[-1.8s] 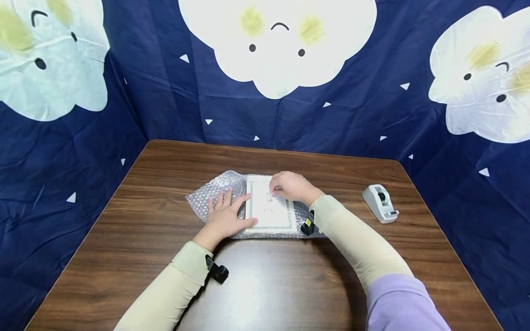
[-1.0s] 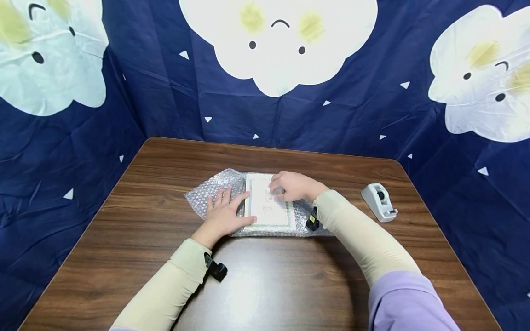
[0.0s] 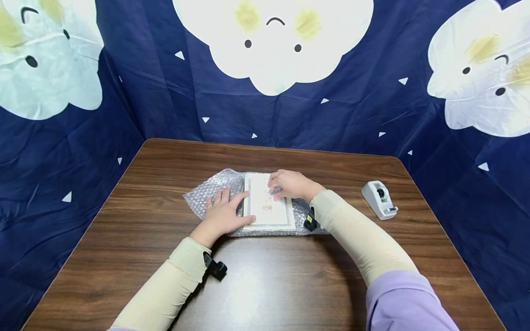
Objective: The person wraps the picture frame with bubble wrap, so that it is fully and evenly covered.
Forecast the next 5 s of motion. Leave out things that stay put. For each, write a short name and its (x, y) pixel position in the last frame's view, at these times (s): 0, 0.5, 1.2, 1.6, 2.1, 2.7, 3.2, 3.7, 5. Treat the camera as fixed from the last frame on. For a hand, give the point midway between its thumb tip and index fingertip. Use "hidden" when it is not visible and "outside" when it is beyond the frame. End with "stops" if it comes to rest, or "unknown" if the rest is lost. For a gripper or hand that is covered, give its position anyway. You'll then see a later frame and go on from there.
left hand: (244, 204) (252, 197) (263, 198) (263, 197) unknown
right hand: (264, 198) (264, 199) (265, 198) (270, 193) (297, 204) (320, 212) (331, 218) (337, 216) (318, 186)

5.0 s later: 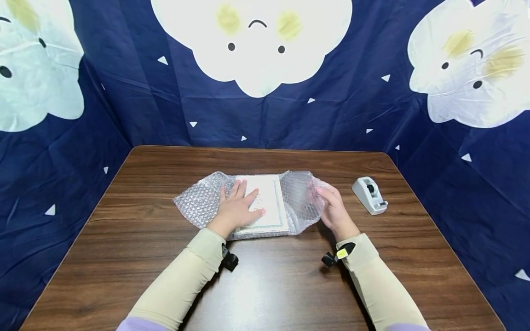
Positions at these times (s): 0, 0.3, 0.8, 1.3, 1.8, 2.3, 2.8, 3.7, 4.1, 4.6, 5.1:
clear bubble wrap sheet: (255, 206) (251, 206) (244, 206) stops
right hand: (307, 185) (295, 183) (268, 188) (247, 202) (244, 205) (239, 209) (236, 218) (245, 203) (259, 193) (265, 187) (264, 188)

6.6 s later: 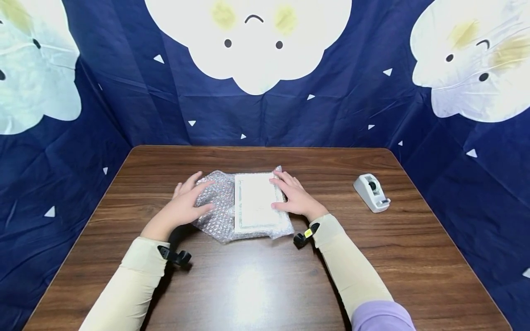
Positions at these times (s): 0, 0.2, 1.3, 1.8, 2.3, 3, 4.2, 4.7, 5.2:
clear bubble wrap sheet: (239, 204) (239, 205) (239, 204) (241, 203) (246, 202) (255, 202) (261, 203) stops
left hand: (205, 194) (183, 193) (171, 196) (179, 182) (194, 174) (222, 170) (262, 184) (265, 191) (259, 201)

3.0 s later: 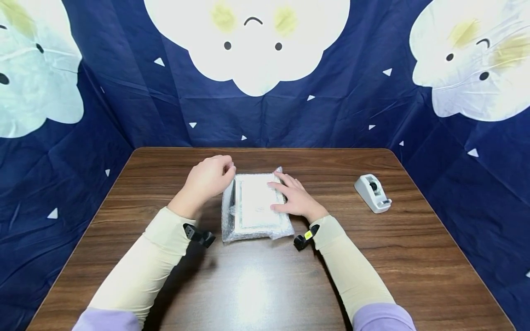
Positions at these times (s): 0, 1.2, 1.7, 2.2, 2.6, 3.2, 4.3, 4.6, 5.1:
left hand: (222, 171) (262, 184) (265, 192) (259, 202) (260, 202) (253, 199) unknown

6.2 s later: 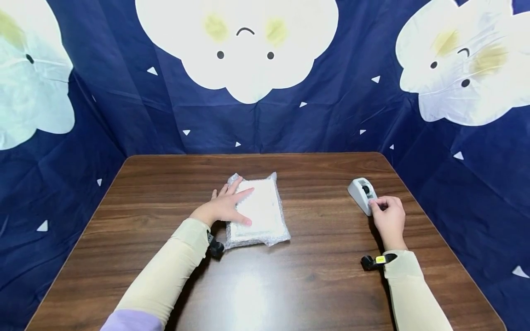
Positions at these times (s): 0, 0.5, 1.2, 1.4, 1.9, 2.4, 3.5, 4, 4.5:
piece of clear tape: hidden (378, 204) (380, 204) (380, 205) (383, 208) (380, 211) (300, 204) (274, 199) (262, 202)
right hand: (368, 203) (375, 204) (383, 213) (386, 215) (383, 217) (378, 218) (297, 208) (275, 202) (264, 202)

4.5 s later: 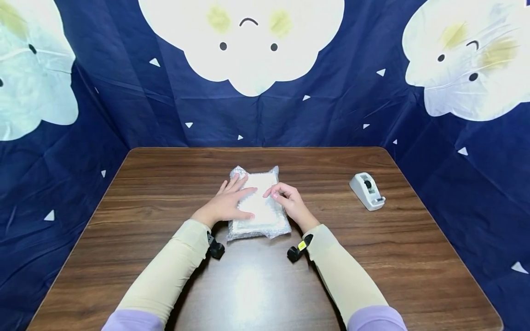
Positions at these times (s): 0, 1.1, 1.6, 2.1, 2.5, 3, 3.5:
left hand: (248, 202) (251, 209) (250, 211) stops
right hand: (266, 196) (263, 204) (264, 205) (262, 205) (263, 204) (264, 205) (265, 208)

